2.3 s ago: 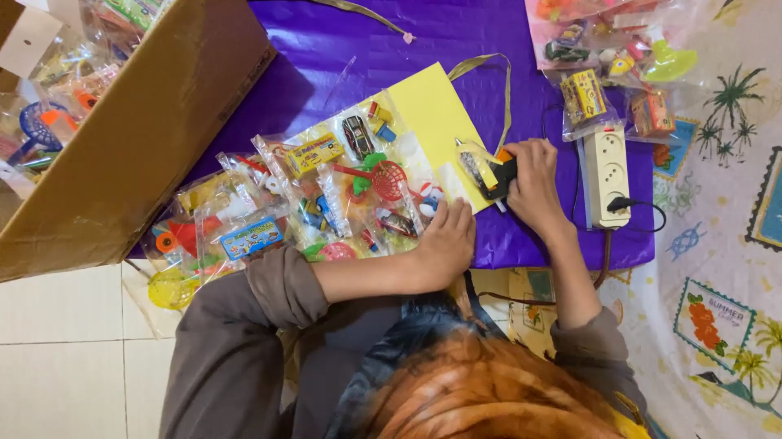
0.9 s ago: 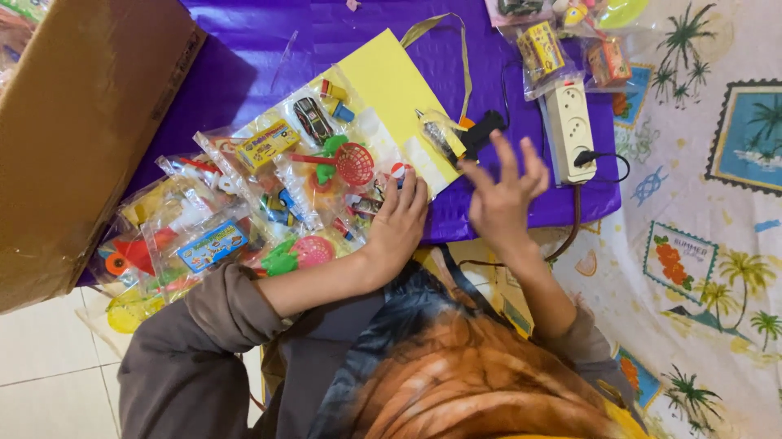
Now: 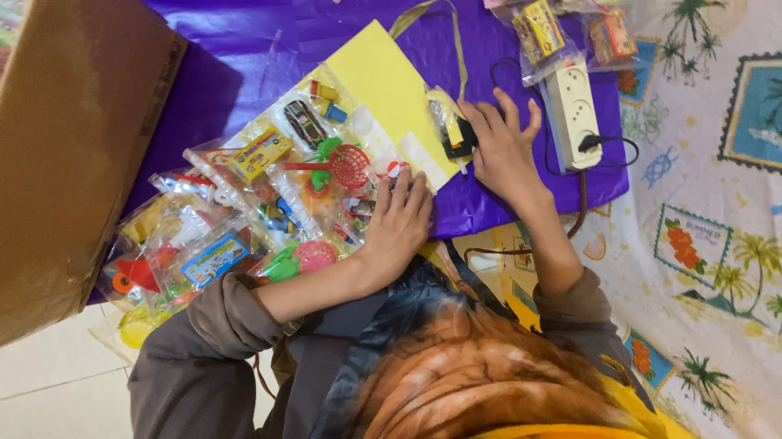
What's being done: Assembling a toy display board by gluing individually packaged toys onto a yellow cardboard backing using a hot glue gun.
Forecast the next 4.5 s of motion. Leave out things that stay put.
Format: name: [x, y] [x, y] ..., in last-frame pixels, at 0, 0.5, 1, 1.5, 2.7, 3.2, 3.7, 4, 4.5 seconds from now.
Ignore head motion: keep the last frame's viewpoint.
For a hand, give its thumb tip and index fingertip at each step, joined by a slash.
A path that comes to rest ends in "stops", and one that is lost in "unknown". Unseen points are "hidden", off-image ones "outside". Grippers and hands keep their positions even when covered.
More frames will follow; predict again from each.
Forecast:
hot glue gun: [451, 126] [442, 121] [476, 129] stops
cardboard box of toys: [67, 152] [67, 152] [67, 152] [7, 213] [53, 229] [51, 235] [46, 244] [37, 248] [27, 254]
clear packet of small multicolored toys: hidden hidden hidden hidden hidden hidden outside outside [3, 158]
packet with pink toy strainer: hidden hidden hidden hidden outside outside outside [6, 91] [6, 91]
packet with orange toy and white header: outside outside outside outside [10, 247] outside stops
left hand: [426, 217]/[427, 188] [354, 196]/[348, 176] outside [54, 224]/[49, 247] [104, 275]/[108, 263] [91, 268]/[101, 267] stops
right hand: [484, 149]/[461, 105] [459, 152]/[434, 142] [415, 145]/[390, 146] [356, 136]/[330, 142] [101, 223]/[68, 222] [47, 201]/outside unknown

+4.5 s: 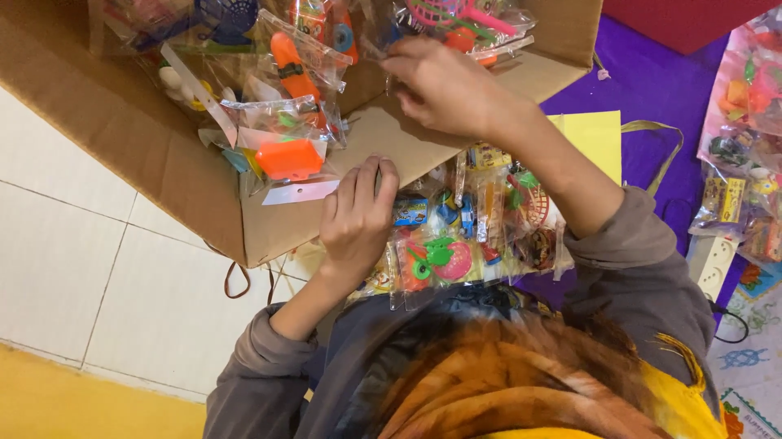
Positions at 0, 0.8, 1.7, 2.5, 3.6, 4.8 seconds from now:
hot glue gun: [656, 239] [656, 239] [656, 239] [656, 239] [640, 230] [645, 212]
cardboard box of toys: [287, 107] [274, 82] [339, 60] stops
clear packet of small multicolored toys: [397, 43] [597, 83] [662, 217] [669, 232] [571, 207] [565, 217]
left hand: [374, 164]/[384, 165] [369, 144]/[374, 143] [537, 165]/[549, 141] [651, 182]/[648, 188] [569, 177]/[571, 168] [561, 214]/[561, 196]
right hand: [404, 92]/[390, 75] [631, 96]/[606, 110] [648, 228]/[641, 209] [644, 235]/[619, 237] [621, 250]/[650, 226] [625, 227]/[627, 214]

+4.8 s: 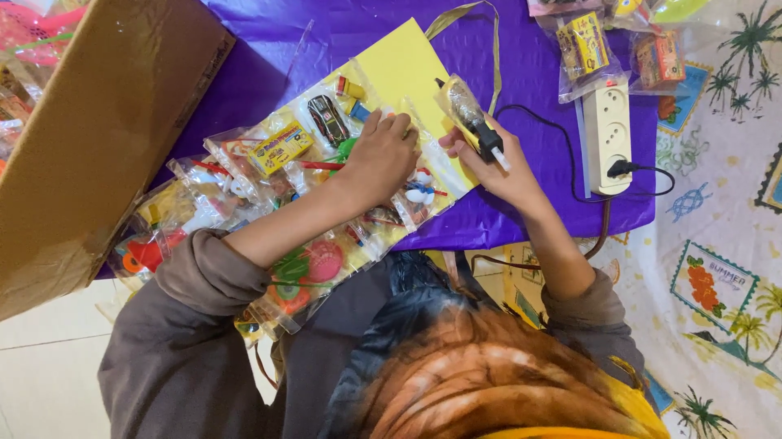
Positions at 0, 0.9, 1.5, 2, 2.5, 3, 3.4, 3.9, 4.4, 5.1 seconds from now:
hot glue gun: [470, 118] [474, 106] [453, 93] [452, 95] [453, 96] [453, 99] [453, 100] [453, 107] [453, 121] [473, 113]
right hand: [458, 144]/[453, 130] [460, 134]/[455, 143] [453, 112]/[470, 119] [451, 113]/[469, 119] [452, 113]/[468, 117] [454, 117]/[471, 121] [453, 119]/[472, 124] [452, 123]/[474, 130] [459, 143]/[469, 131] [471, 141]/[482, 136]

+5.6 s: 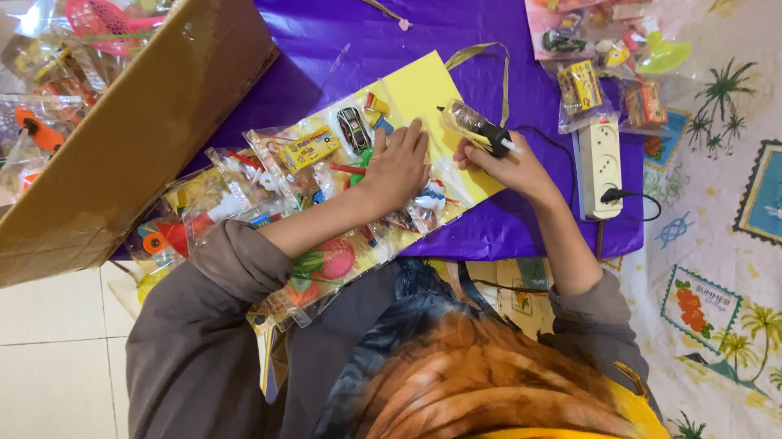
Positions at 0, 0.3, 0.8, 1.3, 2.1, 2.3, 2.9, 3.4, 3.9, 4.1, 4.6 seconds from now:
hot glue gun: [477, 128] [478, 132] [474, 137] [473, 137] [473, 136] [469, 133] [473, 132] [479, 128] [481, 137] [486, 130] [497, 121]
clear packet of small multicolored toys: [409, 171] [410, 171] [411, 165] [411, 165] [411, 163] [408, 164] [411, 161] [411, 157] [411, 158] [410, 157] [409, 150]
left hand: [429, 169]/[425, 136] [429, 170]/[424, 135] [427, 171]/[424, 128] [427, 170]/[424, 129] [429, 173]/[422, 135] [434, 174]/[422, 135] [444, 184]/[422, 140] [449, 180]/[423, 138] [440, 175]/[423, 136] [438, 170]/[423, 135] [430, 157]/[422, 135]
right hand: [462, 152]/[458, 155] [463, 153]/[460, 154] [460, 157]/[462, 154] [462, 157]/[460, 154] [456, 158]/[455, 159] [451, 153]/[451, 157] [452, 152]/[449, 155] [453, 142]/[445, 148] [453, 150]/[444, 154] [459, 146]/[450, 149] [466, 136]/[460, 137]

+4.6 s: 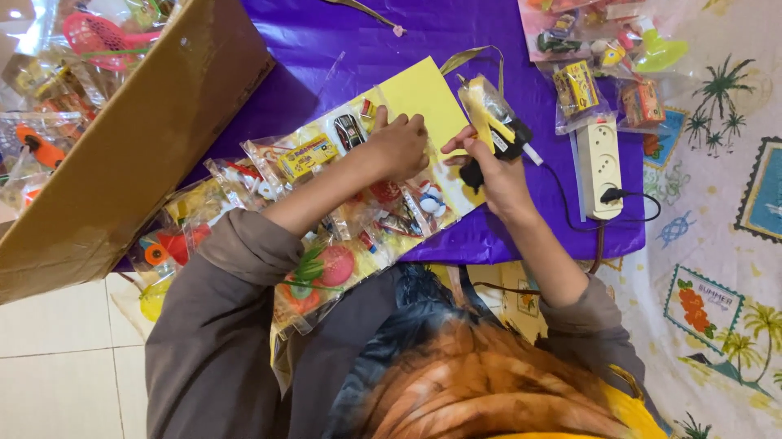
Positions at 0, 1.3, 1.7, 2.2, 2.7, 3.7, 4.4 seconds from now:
hot glue gun: [492, 122] [464, 140] [462, 142] [464, 143] [465, 143] [464, 162] [489, 149]
clear packet of small multicolored toys: [407, 152] [397, 138] [397, 137] [397, 136] [396, 135] [397, 138] [400, 165]
left hand: [428, 159]/[420, 137] [419, 122]/[413, 135] [421, 120]/[414, 131] [422, 121]/[414, 129] [420, 123]/[412, 130] [423, 123]/[416, 128] [443, 169]/[424, 135]
right hand: [463, 138]/[457, 139] [466, 158]/[474, 154] [465, 162]/[474, 155] [465, 164]/[477, 157] [465, 164]/[480, 160] [475, 186]/[480, 163] [489, 170]/[494, 168]

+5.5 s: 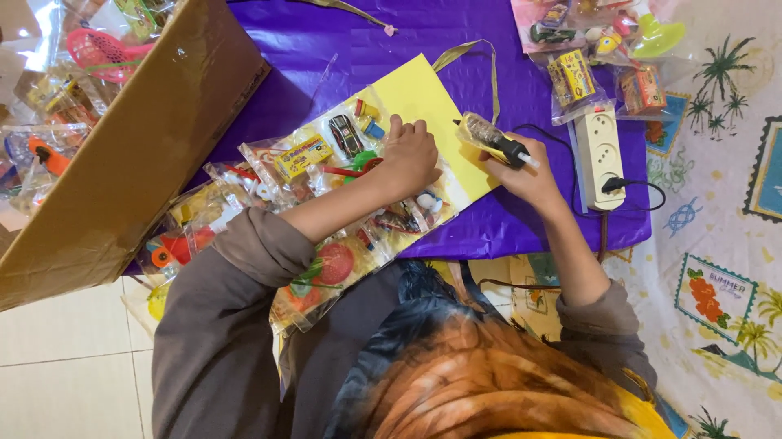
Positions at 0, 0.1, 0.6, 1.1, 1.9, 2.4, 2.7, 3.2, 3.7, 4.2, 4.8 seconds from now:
hot glue gun: [491, 139] [491, 140] [496, 147] [495, 152] [460, 147] [457, 148] [457, 148] [460, 151] [462, 152] [470, 155] [495, 136]
clear packet of small multicolored toys: [398, 162] [398, 162] [401, 159] [399, 142] [393, 135] [393, 134] [392, 133] [393, 133] [393, 133] [395, 136] [397, 158]
left hand: [438, 172]/[421, 146] [438, 170]/[422, 147] [431, 156]/[422, 148] [423, 136]/[412, 141] [411, 125]/[399, 132] [412, 124]/[399, 131] [410, 124]/[398, 130] [412, 123]/[398, 130] [412, 125]/[400, 131] [410, 130]/[401, 138] [435, 161]/[422, 143]
right hand: [489, 163]/[485, 159] [489, 165]/[486, 161] [491, 172]/[487, 167] [492, 172]/[492, 170] [469, 160]/[477, 163] [466, 162]/[476, 162] [467, 160]/[479, 163] [472, 162]/[483, 165] [475, 164]/[484, 168] [482, 169]/[489, 174] [487, 157]/[488, 158]

